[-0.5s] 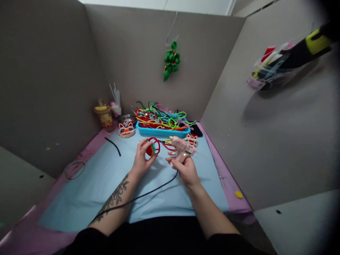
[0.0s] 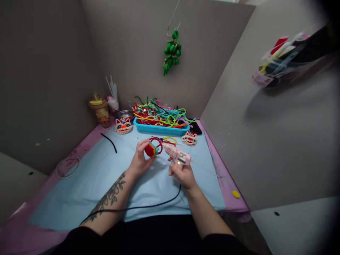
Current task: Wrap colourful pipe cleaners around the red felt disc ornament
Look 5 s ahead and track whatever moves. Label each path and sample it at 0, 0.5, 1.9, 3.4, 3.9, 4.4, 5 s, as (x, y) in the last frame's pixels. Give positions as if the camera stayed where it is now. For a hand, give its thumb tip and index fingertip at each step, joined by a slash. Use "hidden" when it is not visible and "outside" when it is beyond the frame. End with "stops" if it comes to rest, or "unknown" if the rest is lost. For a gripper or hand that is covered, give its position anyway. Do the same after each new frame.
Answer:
pink hot glue gun: (178, 157) (177, 159) (177, 159) hidden (84, 155) stops
left hand: (155, 156)/(150, 142) (156, 158)/(149, 143) (156, 158)/(148, 142) (159, 158)/(156, 141) (154, 150)/(143, 137) (159, 157)/(151, 144) (159, 158)/(153, 144)
right hand: (170, 164)/(168, 161) (169, 165)/(167, 166) (169, 165)/(167, 168) unknown

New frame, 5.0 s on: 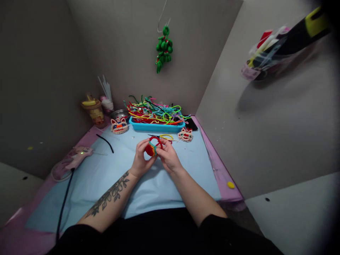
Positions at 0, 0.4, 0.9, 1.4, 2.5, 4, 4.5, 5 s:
round red pipe-cleaner ornament with colourful rim: (153, 147) (153, 149) (153, 148) (155, 147) (154, 148) (169, 142) (157, 147) (154, 148)
left hand: (155, 155)/(149, 142) (156, 156)/(151, 141) (155, 156)/(151, 141) (146, 153)/(142, 136) (154, 158)/(150, 139) (154, 156)/(154, 144) (150, 152)/(149, 139) (147, 150)/(148, 138)
right hand: (156, 149)/(160, 142) (156, 150)/(158, 143) (156, 151)/(158, 144) (161, 146)/(160, 142) (160, 146)/(158, 144) (173, 143)/(172, 139) (162, 146)/(161, 142) (160, 147)/(160, 142)

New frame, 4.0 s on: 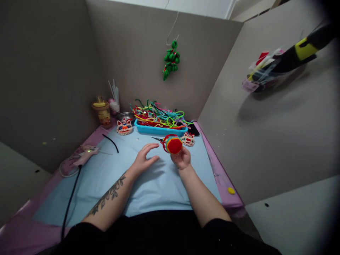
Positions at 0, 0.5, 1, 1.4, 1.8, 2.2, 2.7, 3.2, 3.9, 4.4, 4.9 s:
round red pipe-cleaner ornament with colourful rim: (173, 145) (161, 149) (159, 149) (156, 153) (155, 155) (154, 161) (157, 152) stops
left hand: (158, 157)/(159, 146) (155, 153)/(154, 141) (153, 151)/(153, 140) (150, 148)/(151, 140) (150, 151)/(151, 140) (152, 154)/(154, 142) (153, 148)/(151, 142) (160, 160)/(160, 144) (159, 158)/(161, 146) stops
right hand: (177, 146)/(175, 142) (166, 148)/(165, 144) (165, 149)/(164, 144) (162, 152)/(161, 145) (162, 153)/(161, 147) (160, 157)/(158, 150) (163, 151)/(164, 146) (164, 150)/(166, 146) (162, 151)/(163, 146) stops

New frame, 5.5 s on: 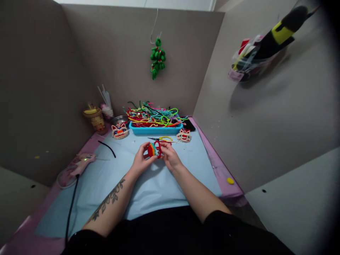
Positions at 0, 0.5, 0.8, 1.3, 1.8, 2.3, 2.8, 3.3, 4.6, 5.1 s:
right hand: (161, 147)/(161, 145) (159, 150)/(162, 145) (158, 152)/(162, 145) (159, 150)/(163, 145) (158, 150)/(158, 150) (158, 150)/(158, 152) (160, 148)/(163, 144) (159, 150)/(162, 145) stops

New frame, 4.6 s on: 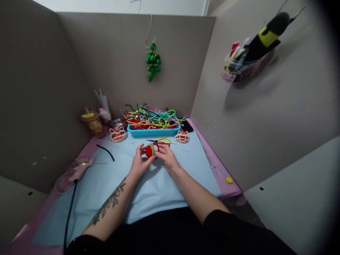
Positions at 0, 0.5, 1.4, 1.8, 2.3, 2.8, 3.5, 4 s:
round red pipe-cleaner ornament with colourful rim: (151, 150) (150, 151) (151, 151) (144, 147) (144, 149) (145, 148) (144, 148) (145, 143)
left hand: (154, 157)/(145, 145) (154, 157)/(144, 144) (151, 159)/(144, 143) (143, 153)/(145, 133) (138, 148)/(137, 145) (140, 149)/(142, 145) (141, 152)/(140, 153) (141, 145)/(140, 147)
right hand: (156, 152)/(159, 147) (156, 152)/(159, 146) (160, 148)/(161, 146) (167, 146)/(168, 144) (158, 145)/(155, 144) (150, 147)/(142, 144) (152, 150)/(144, 140) (150, 137)/(148, 137)

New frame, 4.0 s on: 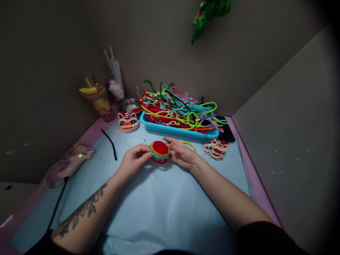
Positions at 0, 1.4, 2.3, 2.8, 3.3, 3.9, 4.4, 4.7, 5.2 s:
round red pipe-cleaner ornament with colourful rim: (159, 152) (160, 164) (155, 154) (153, 158) (154, 157) (154, 161) stops
left hand: (153, 154)/(151, 154) (150, 159)/(154, 148) (146, 150)/(145, 145) (153, 172)/(154, 146) (156, 170)/(151, 138) (157, 176)/(151, 139) (152, 186)/(151, 141) (152, 168)/(157, 151) (152, 164)/(156, 151)
right hand: (169, 144)/(165, 139) (171, 163)/(157, 143) (168, 143)/(164, 144) (167, 153)/(162, 150) (167, 159)/(156, 147) (165, 163)/(156, 147) (164, 168)/(151, 159) (164, 164)/(153, 156) (164, 163)/(154, 153)

